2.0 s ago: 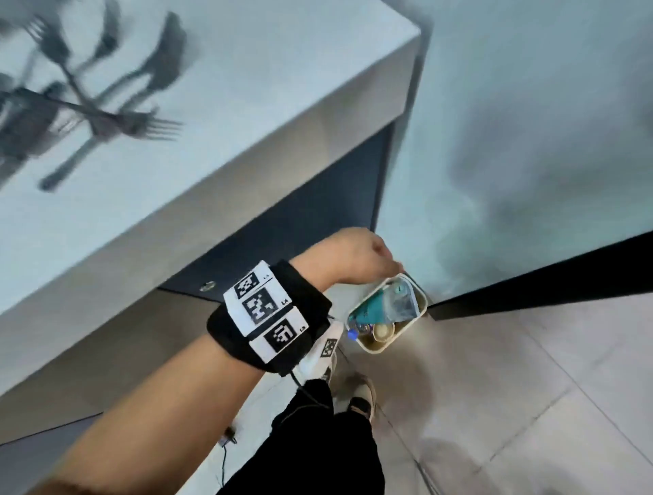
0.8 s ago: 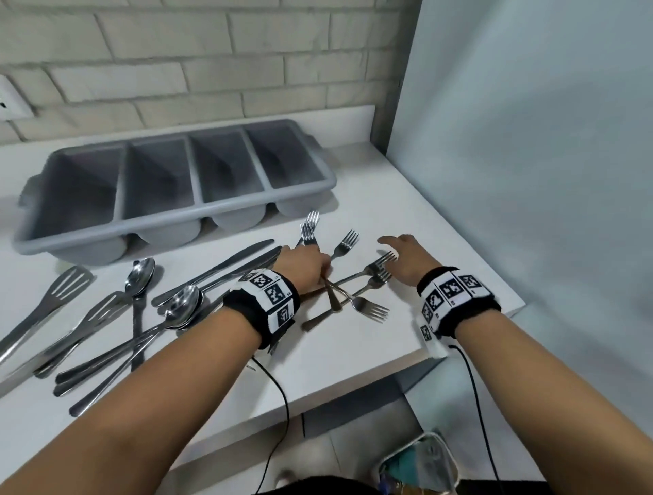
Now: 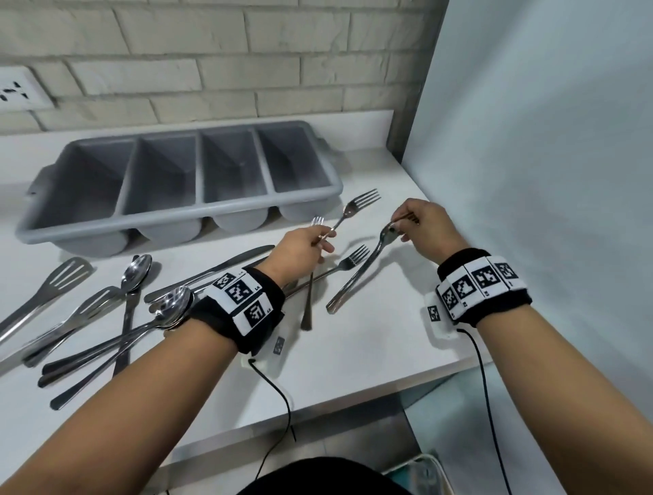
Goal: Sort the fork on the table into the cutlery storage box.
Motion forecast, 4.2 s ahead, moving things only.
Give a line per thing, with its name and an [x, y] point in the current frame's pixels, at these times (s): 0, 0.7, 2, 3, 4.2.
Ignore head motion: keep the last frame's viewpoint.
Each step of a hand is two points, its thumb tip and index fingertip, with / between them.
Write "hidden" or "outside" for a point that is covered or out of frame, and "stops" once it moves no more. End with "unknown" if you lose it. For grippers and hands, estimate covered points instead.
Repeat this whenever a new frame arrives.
bunch of metal forks: [339, 255] [308, 257] [311, 244] [281, 248] [252, 254]
left hand: [313, 247]/[335, 239] [305, 276]/[297, 275] [306, 260]/[313, 260] [278, 259]/[277, 265] [250, 271]/[257, 285]
right hand: [401, 223]/[393, 219] [361, 245]/[365, 230] [336, 210]/[339, 209] [348, 214]/[347, 203] [265, 236]/[257, 231]

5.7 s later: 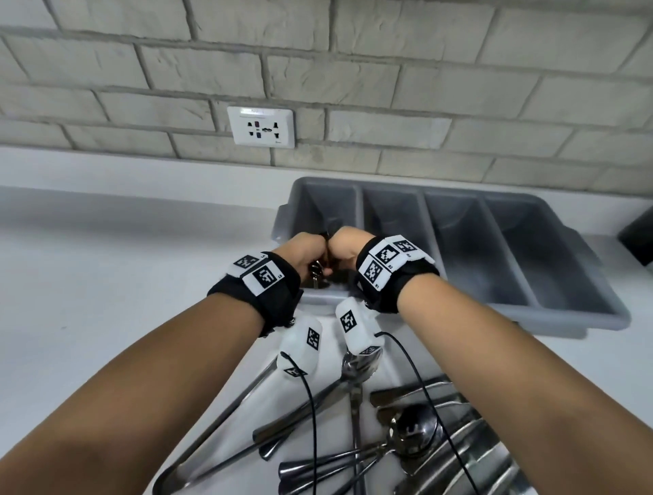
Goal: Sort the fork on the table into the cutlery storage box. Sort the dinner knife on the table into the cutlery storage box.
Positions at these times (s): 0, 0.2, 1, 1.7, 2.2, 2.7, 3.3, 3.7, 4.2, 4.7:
bunch of metal forks: [319, 263] [319, 252] [348, 271] stops
bunch of dinner knives: [454, 444] [454, 444] [454, 444] [483, 436] [501, 427] [458, 412] [444, 408] [449, 410] [467, 399] [524, 363]
left hand: [317, 257]/[332, 261] [321, 252]/[324, 258] [485, 411]/[481, 398] [472, 441]/[463, 429] [513, 452]/[490, 441] [459, 423]/[443, 413] [443, 429]/[430, 416] [442, 425]/[435, 426] [447, 398]/[445, 406] [486, 351]/[505, 357]

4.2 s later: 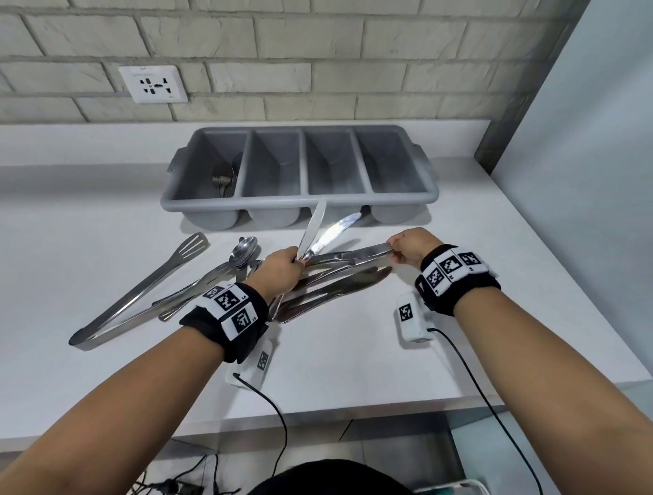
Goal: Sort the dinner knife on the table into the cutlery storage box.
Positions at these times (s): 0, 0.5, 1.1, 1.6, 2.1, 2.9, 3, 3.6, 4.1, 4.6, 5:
bunch of dinner knives: [318, 261] [339, 217] [348, 223] [352, 239] [325, 240] [316, 262] [320, 260] [324, 248] [287, 247] [294, 211] [317, 208]
left hand: [301, 260]/[301, 267] [316, 216]/[329, 218] [345, 231]/[358, 231] [353, 220]/[364, 238] [338, 250]/[333, 255] [318, 271]/[311, 278] [321, 266]/[312, 275] [327, 257]/[328, 269] [295, 275]/[296, 272] [304, 231]/[300, 231] [329, 232]/[329, 224]
right hand: [394, 246]/[389, 245] [424, 180]/[414, 172] [392, 163]/[388, 152] [359, 188]/[364, 184] [358, 188]/[350, 200] [373, 279]/[372, 282] [372, 264]/[368, 265] [373, 215]/[362, 210] [349, 253]/[341, 251] [370, 184]/[370, 177] [366, 160]/[369, 158]

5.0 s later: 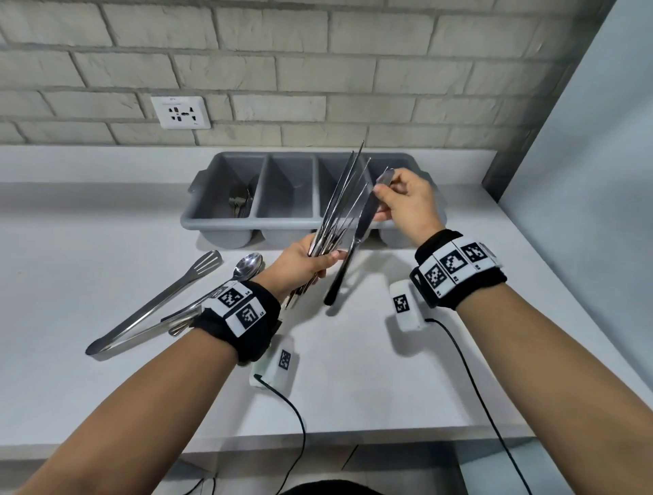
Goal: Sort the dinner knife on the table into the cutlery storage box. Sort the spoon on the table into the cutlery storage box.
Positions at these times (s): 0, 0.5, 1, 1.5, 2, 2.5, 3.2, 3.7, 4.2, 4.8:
bunch of dinner knives: [329, 231] [323, 243] [306, 198] [313, 214] [284, 212] [288, 207] [291, 214] [291, 199] stops
bunch of metal spoons: [227, 285] [227, 285] [227, 285] [227, 285] [227, 285] [227, 285] [227, 285] [227, 285] [216, 312] [190, 289]
left hand: [339, 255]/[340, 247] [342, 257]/[341, 256] [326, 203]/[330, 204] [330, 221]/[329, 226] [291, 191]/[305, 202] [277, 191]/[284, 192] [282, 190]/[291, 189] [251, 236]/[255, 240] [246, 329]/[236, 325] [223, 287]/[227, 301]
right hand: [377, 188]/[380, 186] [360, 208]/[358, 217] [350, 239]/[318, 266] [327, 256]/[314, 263] [297, 212]/[287, 201] [285, 198]/[285, 193] [295, 203]/[296, 203] [296, 237]/[292, 225] [273, 286]/[269, 274] [263, 258]/[270, 254]

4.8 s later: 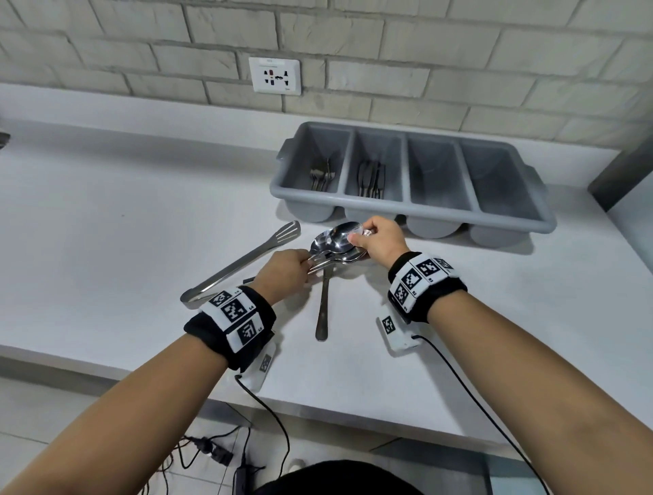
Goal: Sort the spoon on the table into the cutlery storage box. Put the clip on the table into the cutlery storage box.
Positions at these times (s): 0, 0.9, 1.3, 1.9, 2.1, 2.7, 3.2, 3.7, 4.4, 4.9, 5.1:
bunch of metal spoons: [318, 261] [298, 228] [338, 208] [376, 211] [378, 212] [425, 186] [438, 179] [428, 187] [422, 184] stops
metal tongs: [243, 267] [243, 267] [243, 267] [243, 267] [243, 267] [243, 267] [243, 267] [243, 267] [254, 250] [226, 270] [233, 263]
left hand: [308, 259]/[309, 274] [290, 233]/[291, 245] [327, 211]/[331, 219] [376, 213]/[385, 219] [373, 213]/[377, 231] [412, 194]/[426, 186] [432, 185]/[443, 182] [429, 176]/[428, 178] [278, 272]/[267, 232] [244, 297]/[247, 267] [252, 282]/[261, 250]
right hand: [348, 236]/[355, 234] [359, 227]/[354, 225] [405, 200]/[399, 200] [421, 183]/[424, 178] [395, 189]/[402, 183] [437, 171]/[451, 166] [435, 187]/[436, 182] [430, 190]/[430, 195] [324, 285]/[330, 288] [334, 300]/[338, 295] [336, 308]/[342, 304]

